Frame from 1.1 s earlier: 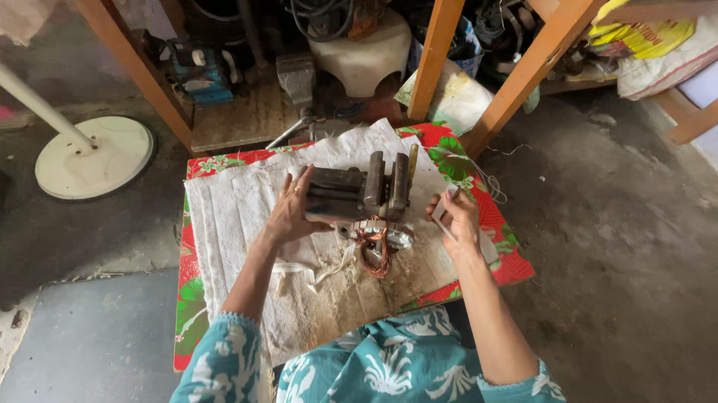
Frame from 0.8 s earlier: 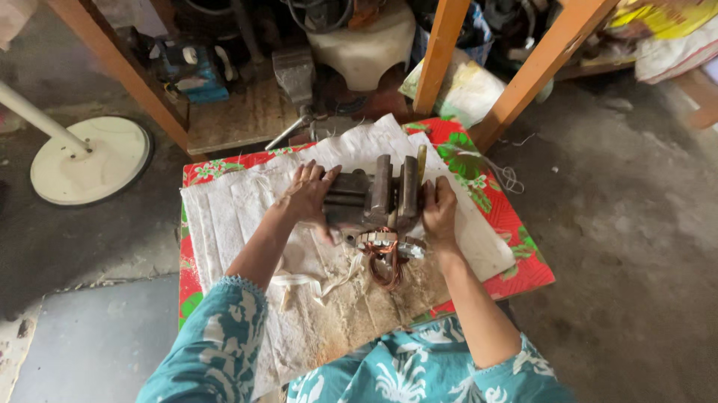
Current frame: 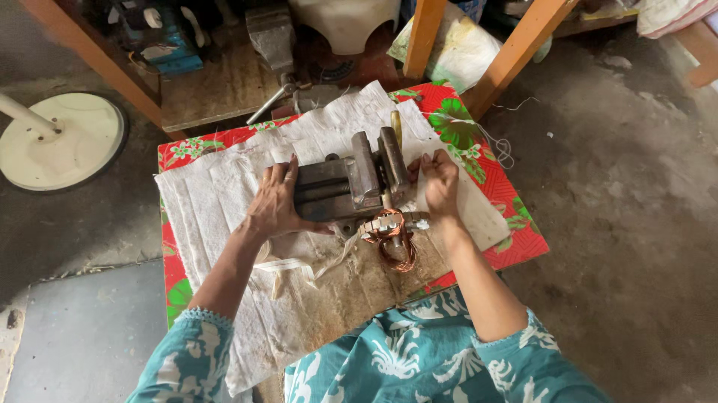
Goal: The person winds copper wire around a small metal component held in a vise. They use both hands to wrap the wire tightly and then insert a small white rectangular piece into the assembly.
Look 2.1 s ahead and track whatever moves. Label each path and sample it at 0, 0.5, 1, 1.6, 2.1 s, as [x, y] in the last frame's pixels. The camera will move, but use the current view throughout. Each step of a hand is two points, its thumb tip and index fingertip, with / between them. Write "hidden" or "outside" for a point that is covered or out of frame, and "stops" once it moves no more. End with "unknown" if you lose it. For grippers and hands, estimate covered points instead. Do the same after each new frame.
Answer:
dark metal vise: [342, 185] [340, 190] [333, 186] [317, 187] [317, 187]
metal component with copper wire coils: [392, 233] [399, 229] [401, 213] [393, 211] [395, 200]
small white rectangular piece: hidden hidden hidden [414, 167] [400, 175]
left hand: [326, 237]/[288, 156] [341, 236]/[281, 172] [342, 227]/[277, 177] [412, 255]/[363, 184] [407, 223]/[388, 178]
right hand: [425, 159]/[423, 171] [405, 156]/[416, 166] [385, 140]/[390, 147] [422, 172]/[413, 160] [404, 178]/[403, 172]

